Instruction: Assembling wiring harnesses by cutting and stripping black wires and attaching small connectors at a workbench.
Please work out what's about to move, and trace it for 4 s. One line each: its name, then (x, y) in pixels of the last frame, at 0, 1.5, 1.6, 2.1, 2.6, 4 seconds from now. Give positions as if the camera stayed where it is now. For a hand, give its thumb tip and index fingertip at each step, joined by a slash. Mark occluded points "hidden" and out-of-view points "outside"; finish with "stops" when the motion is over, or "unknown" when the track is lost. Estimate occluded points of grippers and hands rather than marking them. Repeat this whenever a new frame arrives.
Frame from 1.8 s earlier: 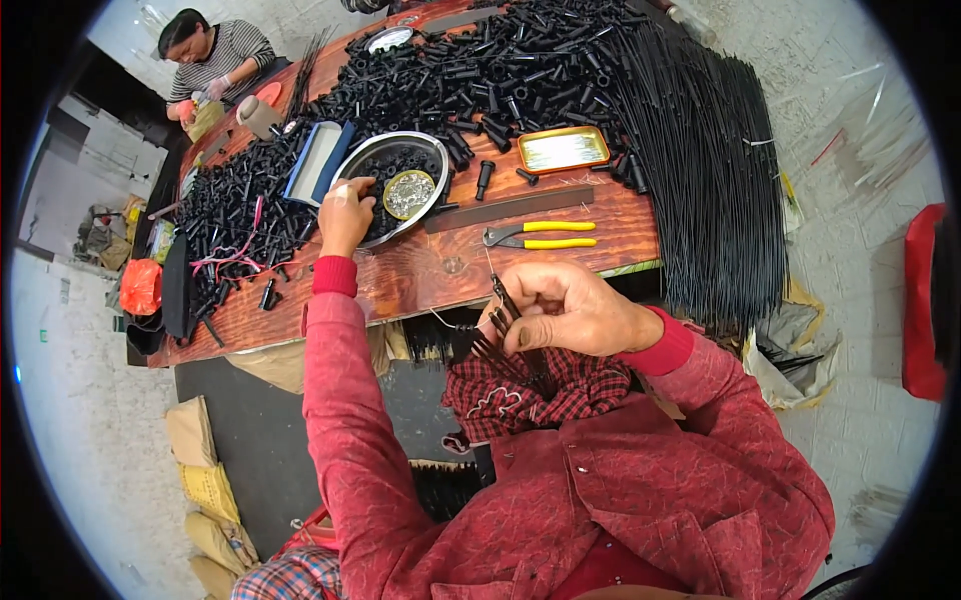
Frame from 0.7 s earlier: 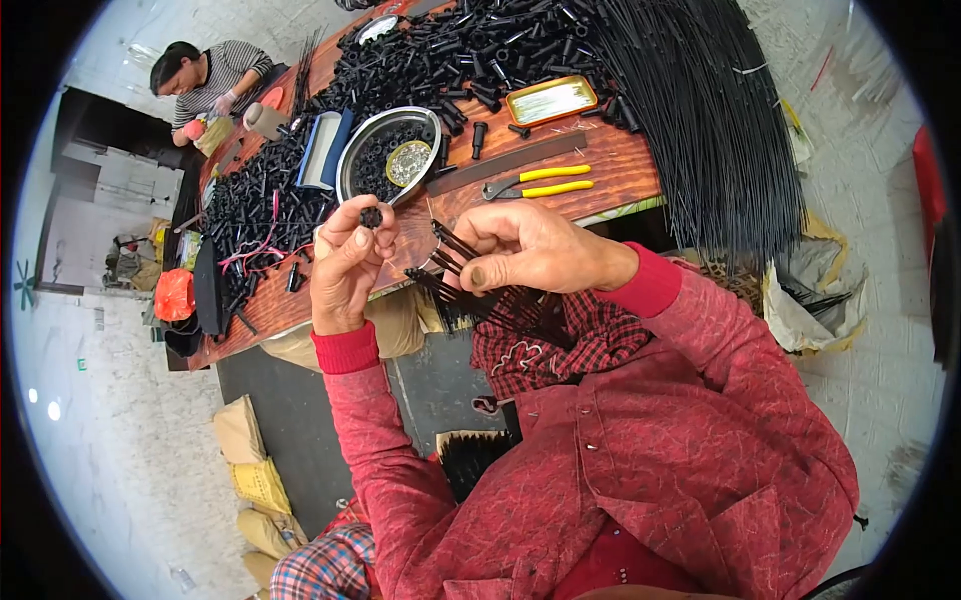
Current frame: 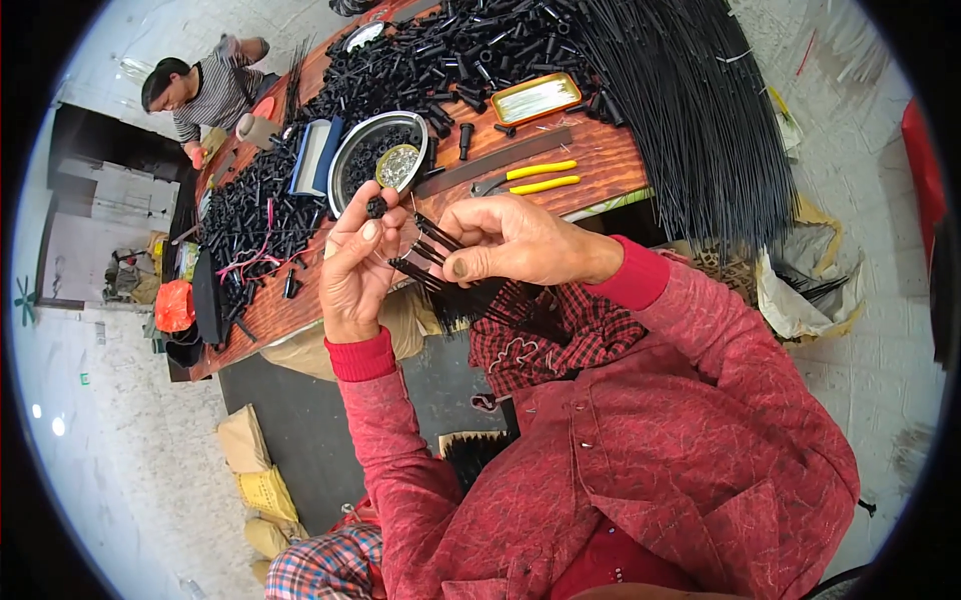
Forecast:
round black plastic connector: (377, 207) (389, 238) (391, 238) (400, 254) (398, 247) (406, 260)
left hand: (371, 227)/(372, 185) (370, 246)/(378, 219) (372, 245)/(379, 218) (388, 263)/(390, 235) (409, 277)/(379, 217) (392, 271)/(392, 217)
right hand: (448, 273)/(437, 261) (429, 278)/(422, 258) (430, 279)/(420, 259) (439, 285)/(431, 279) (440, 274)/(433, 268) (447, 288)/(445, 278)

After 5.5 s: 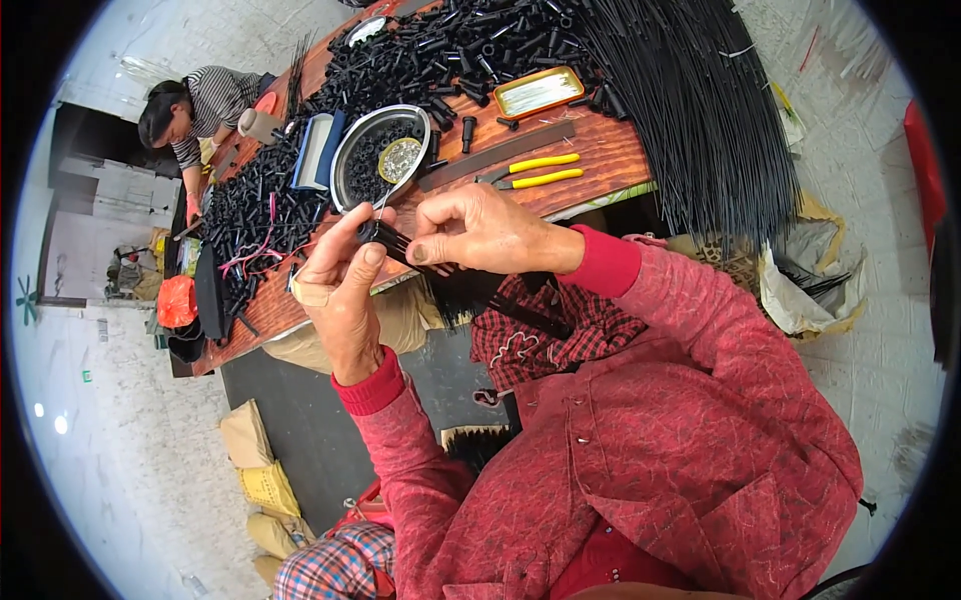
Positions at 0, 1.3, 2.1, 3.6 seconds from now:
round black plastic connector: (369, 231) (357, 252) (380, 227) (369, 233)
yellow-handled cutting pliers: (521, 174) (521, 174) (521, 174) (489, 175)
left hand: (380, 243)/(359, 207) (381, 263)/(352, 216) (405, 224)/(386, 188) (374, 236)/(388, 192)
right hand: (415, 256)/(436, 253) (441, 269)/(456, 331) (410, 246)/(415, 198) (519, 204)/(530, 212)

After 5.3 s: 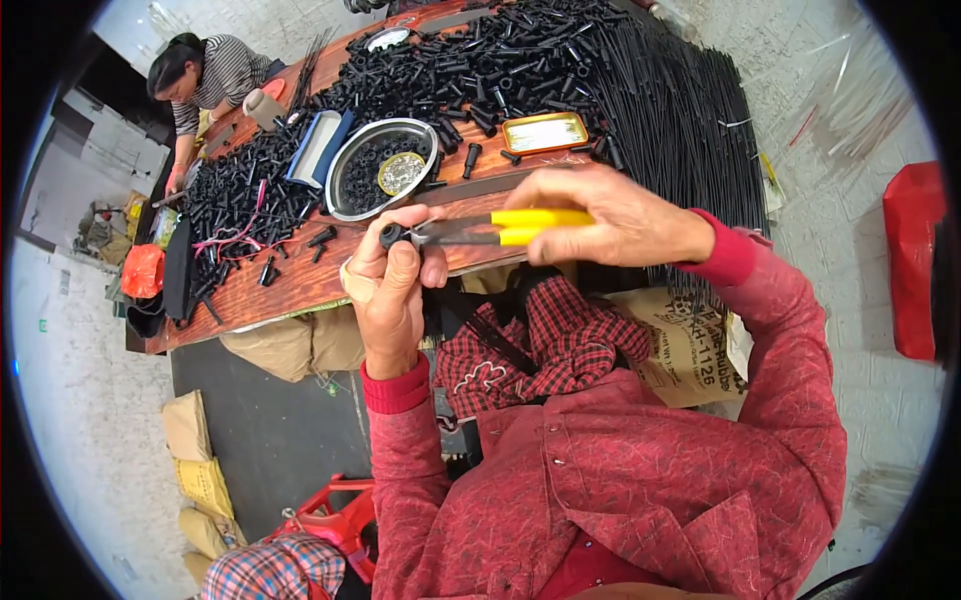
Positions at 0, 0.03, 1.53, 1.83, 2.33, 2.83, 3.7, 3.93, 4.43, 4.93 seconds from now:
bundle of thin black rods: (463, 309) (464, 309) (462, 317) (461, 332) (457, 325) (461, 318) (433, 314) (411, 311) (374, 301) (371, 296)
round black plastic connector: (392, 235) (393, 234) (396, 237) (404, 262) (386, 249) (382, 242) (331, 257) (320, 265) (306, 267) (309, 257)
yellow-handled cutting pliers: (499, 228) (497, 222) (499, 233) (506, 297) (505, 288) (487, 281) (485, 152) (406, 157) (383, 178) (382, 157)
left hand: (400, 245)/(418, 207) (401, 244)/(418, 205) (410, 250)/(421, 204) (407, 280)/(437, 223) (364, 262)/(418, 212) (359, 252)/(405, 216) (324, 269)/(342, 235) (320, 275)/(336, 235) (302, 276)/(316, 245) (302, 268)/(320, 237)
right hand: (527, 258)/(507, 213) (532, 248)/(515, 205) (530, 235)/(527, 238) (535, 247)/(533, 365) (526, 306)/(530, 336) (513, 305)/(491, 305) (479, 185)/(496, 181) (423, 168)/(431, 161) (401, 172)/(403, 168) (397, 165)/(403, 157)

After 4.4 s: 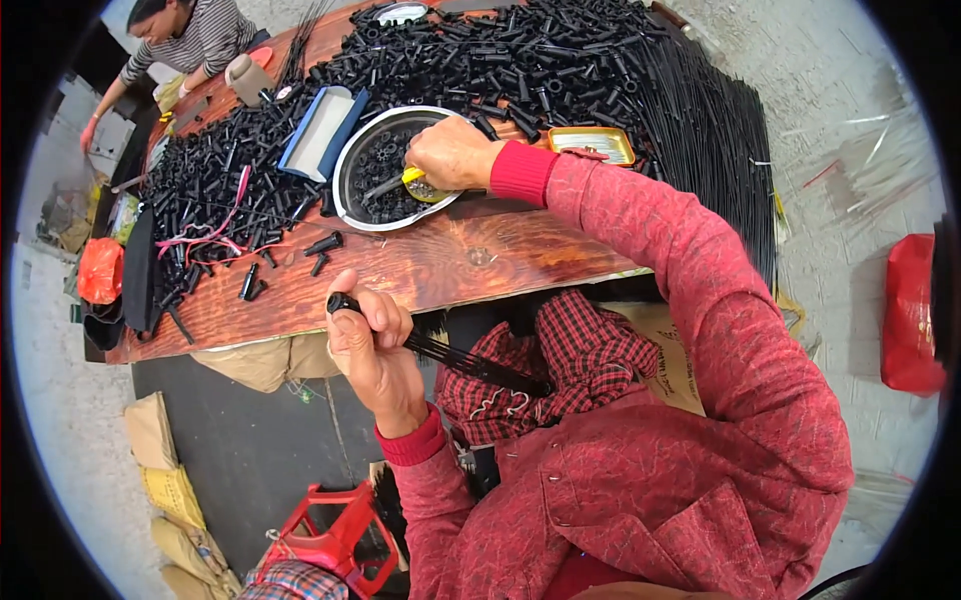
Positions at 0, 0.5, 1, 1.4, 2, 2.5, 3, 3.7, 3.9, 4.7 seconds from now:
bundle of thin black rods: (438, 351) (433, 344) (496, 365) (542, 375) (548, 379) (541, 377) (533, 372) (534, 371) (513, 378) (448, 349)
round black plastic connector: (338, 303) (339, 288) (406, 281) (460, 284) (461, 288) (455, 291) (445, 287) (444, 291) (407, 308) (355, 288)
yellow-handled cutting pliers: (407, 177) (414, 153) (465, 195) (526, 216) (522, 225) (512, 222) (515, 230) (500, 215) (461, 147) (450, 195)
left hand: (336, 318)/(348, 271) (334, 305)/(351, 258) (408, 295)/(415, 238) (474, 294)/(465, 235) (484, 297)/(468, 241) (477, 295)/(456, 242) (466, 302)/(439, 235) (452, 310)/(449, 239) (418, 328)/(425, 253) (343, 305)/(366, 238)
right hand: (427, 172)/(428, 166) (430, 164)/(435, 155) (456, 240)/(460, 251) (504, 274)/(490, 282) (501, 285)/(488, 282) (489, 282)/(490, 288) (488, 291)/(489, 306) (485, 273)/(469, 268) (456, 189)/(472, 187) (447, 204)/(453, 222)

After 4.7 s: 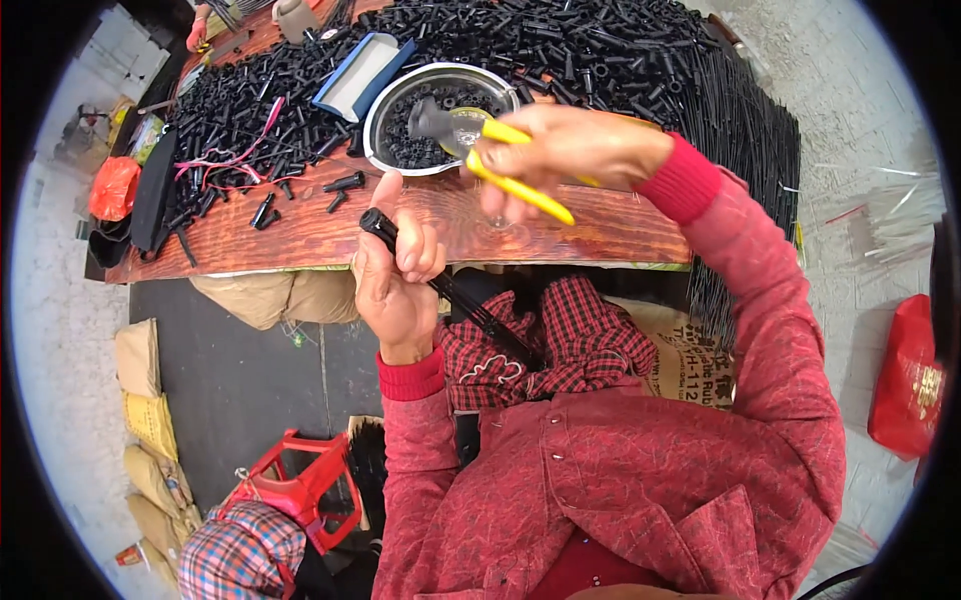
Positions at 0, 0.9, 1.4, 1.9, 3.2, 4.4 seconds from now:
bundle of thin black rods: (455, 297) (536, 348) (550, 362) (544, 362) (548, 363) (536, 367)
round black plastic connector: (372, 220) (456, 258) (461, 282) (455, 281) (461, 273) (442, 290)
yellow-handled cutting pliers: (483, 147) (594, 323) (604, 336) (596, 331) (600, 314) (574, 328)
left hand: (357, 235)/(392, 173) (436, 276)/(476, 214) (435, 308)/(481, 240) (435, 307)/(475, 239) (442, 297)/(480, 235) (420, 317)/(460, 251)
right hand: (479, 153)/(481, 175) (619, 350)/(580, 362) (622, 363)/(603, 379) (617, 362)/(593, 369) (618, 347)/(605, 354) (585, 347)/(582, 362)

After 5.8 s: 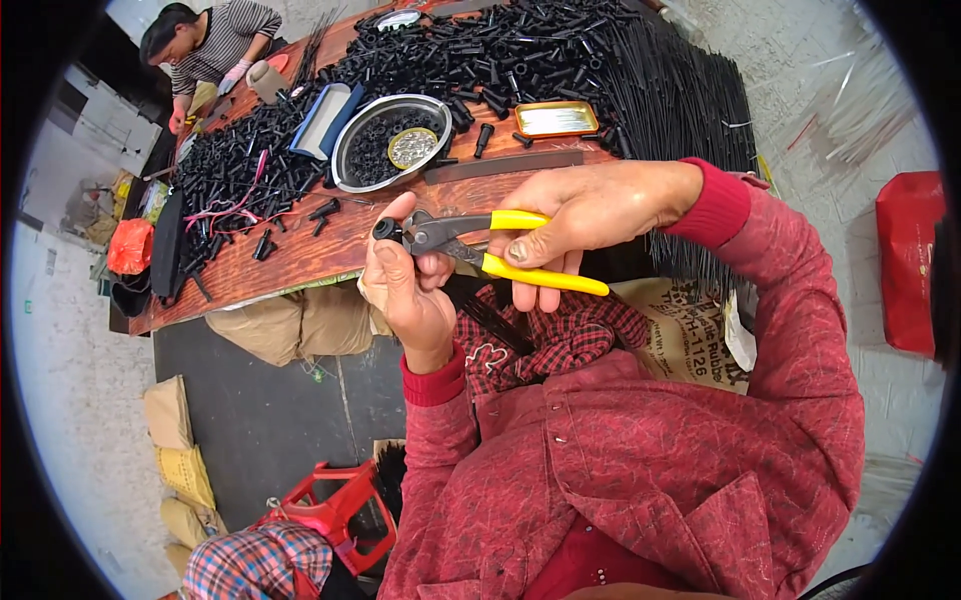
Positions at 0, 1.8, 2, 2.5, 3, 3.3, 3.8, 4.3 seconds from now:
bundle of thin black rods: (468, 300) (461, 303) (446, 296) (402, 269) (405, 267) (405, 255) (409, 261) (439, 288)
round black plastic connector: (386, 229) (382, 245) (367, 250) (331, 241) (335, 232) (338, 221) (344, 215) (363, 221)
yellow-handled cutting pliers: (491, 242) (488, 236) (464, 231) (405, 148) (406, 160) (403, 146) (401, 114) (409, 157)
left hand: (373, 242)/(402, 198) (371, 261)/(397, 212) (355, 265)/(384, 214) (324, 252)/(341, 209) (325, 242)/(349, 208) (330, 235)/(351, 199) (334, 225)/(360, 191) (381, 218)/(384, 191)
right hand: (507, 260)/(503, 275) (460, 244)/(529, 272) (436, 240)/(497, 279) (424, 145)/(427, 142) (421, 155)/(422, 149) (419, 146)/(421, 139) (388, 135)/(399, 145) (397, 191)/(414, 201)

